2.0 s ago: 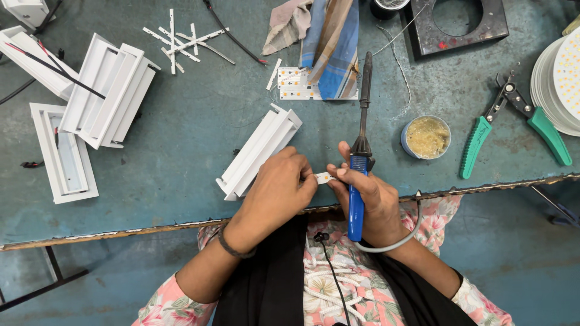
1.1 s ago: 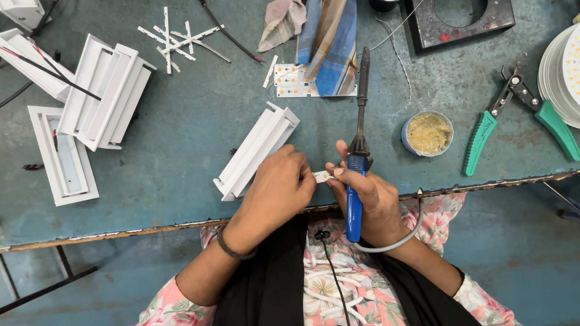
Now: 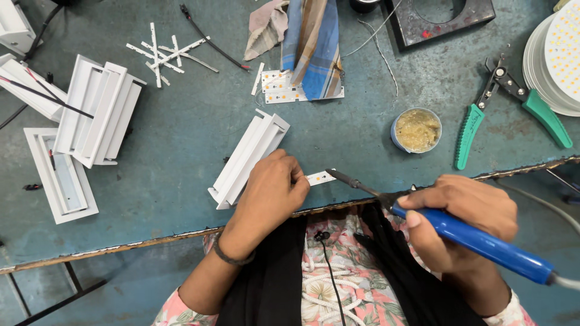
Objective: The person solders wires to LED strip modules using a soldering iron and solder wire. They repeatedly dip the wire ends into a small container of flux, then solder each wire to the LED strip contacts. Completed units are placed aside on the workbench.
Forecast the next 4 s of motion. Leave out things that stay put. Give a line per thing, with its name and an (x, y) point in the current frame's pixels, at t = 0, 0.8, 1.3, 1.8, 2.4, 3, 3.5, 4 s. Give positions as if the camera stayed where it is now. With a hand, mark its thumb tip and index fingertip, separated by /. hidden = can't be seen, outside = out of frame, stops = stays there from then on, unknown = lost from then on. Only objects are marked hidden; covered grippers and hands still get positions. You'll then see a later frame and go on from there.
blue-handled soldering iron: (426, 216) (391, 220) (382, 220) (381, 220) (393, 216) (393, 216) (429, 221) (435, 210)
small white LED strip: (318, 178) (321, 176) (319, 177) (317, 178) (317, 178) (316, 178) (315, 180) (310, 198)
left hand: (301, 176)/(294, 180) (301, 176)/(294, 180) (301, 177)/(294, 181) (300, 180)/(293, 182) (300, 180)/(293, 183) (299, 179)/(293, 183) (299, 180)/(296, 180) (280, 198)/(289, 182)
right hand: (414, 209)/(412, 201) (379, 214)/(379, 206) (371, 216)/(370, 209) (370, 218)/(368, 208) (379, 210)/(377, 203) (380, 210)/(378, 202) (420, 212)/(419, 203) (442, 209)/(444, 199)

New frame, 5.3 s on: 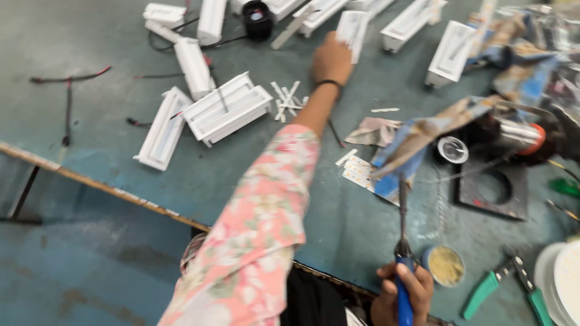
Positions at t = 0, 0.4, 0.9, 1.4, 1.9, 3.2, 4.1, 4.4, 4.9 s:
blue-handled soldering iron: (403, 258) (402, 255) (404, 244) (397, 227) (395, 252) (404, 258) (511, 292) (489, 282) (421, 270)
white light housing with wire: (351, 34) (360, 53) stops
white light housing with wire: (234, 116) (231, 116) (250, 107) (300, 181) (301, 212) (303, 214) (289, 213) (296, 219) (320, 228)
small blue flux container: (444, 266) (444, 266) (444, 266) (444, 266) (444, 266) (444, 266) (444, 266) (418, 262) (359, 270)
left hand: (351, 26)/(341, 21) (247, 62)/(245, 55) (254, 85)/(260, 97) (319, 215)/(321, 205) (327, 246)/(327, 239) (320, 235)/(322, 235) (321, 246)/(322, 240) (325, 251)/(326, 246) (338, 260)/(331, 259)
right hand: (387, 281)/(401, 268) (389, 277)/(401, 265) (390, 256)/(402, 248) (372, 243)/(386, 239) (350, 266)/(375, 267) (361, 272)/(387, 271) (414, 274)/(478, 285) (393, 272)/(452, 281) (340, 284)/(386, 291)

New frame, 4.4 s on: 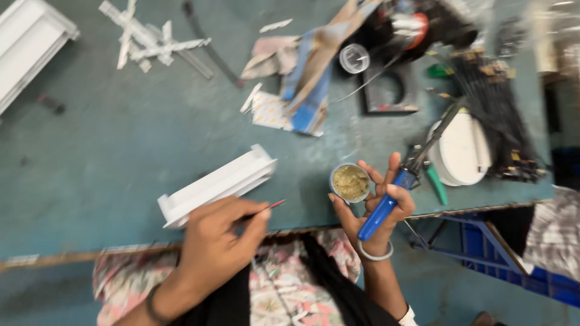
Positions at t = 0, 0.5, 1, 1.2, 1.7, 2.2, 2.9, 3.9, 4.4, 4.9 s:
blue-handled soldering iron: (407, 177) (357, 192) (355, 194) (352, 191) (359, 186) (392, 177) (307, 106) (324, 183) (311, 188) (368, 204)
white light housing with wire: (217, 187) (231, 193) (232, 192) (231, 193) (230, 194) (231, 194) (217, 157) (214, 160) (223, 166) (223, 166)
small blue flux container: (350, 182) (300, 215) (301, 216) (299, 216) (306, 209) (334, 187) (369, 172) stops
left hand: (264, 213)/(263, 207) (280, 216)/(272, 217) (280, 216)/(273, 217) (281, 216)/(274, 217) (279, 214)/(272, 218) (269, 203)/(265, 202) (248, 186)/(249, 177) (252, 205)/(249, 199) (255, 226)/(253, 217) (250, 226)/(250, 217)
right hand: (330, 199)/(382, 189) (288, 233)/(334, 225) (289, 233)/(333, 225) (286, 235)/(331, 225) (293, 230)/(340, 216) (322, 205)/(368, 195) (304, 146)/(297, 124) (296, 209)/(312, 206) (278, 216)/(301, 213) (318, 227)/(353, 229)

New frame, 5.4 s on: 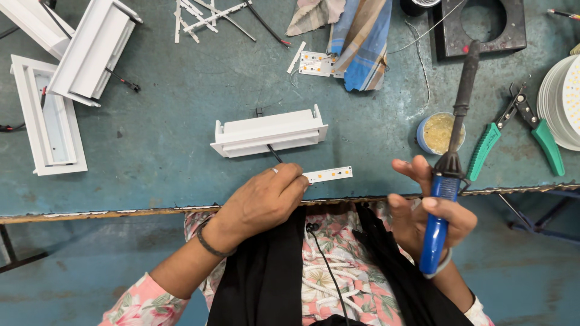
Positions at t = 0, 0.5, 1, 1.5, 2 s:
blue-handled soldering iron: (448, 172) (453, 174) (450, 208) (411, 209) (401, 213)
left hand: (304, 190)/(301, 182) (303, 188)/(301, 182) (306, 182)/(299, 179) (307, 178)/(302, 175) (308, 176)/(306, 175)
right hand: (393, 198)/(429, 200) (444, 216)/(468, 185) (464, 213)/(483, 205) (406, 204)/(410, 196) (388, 206)/(393, 203)

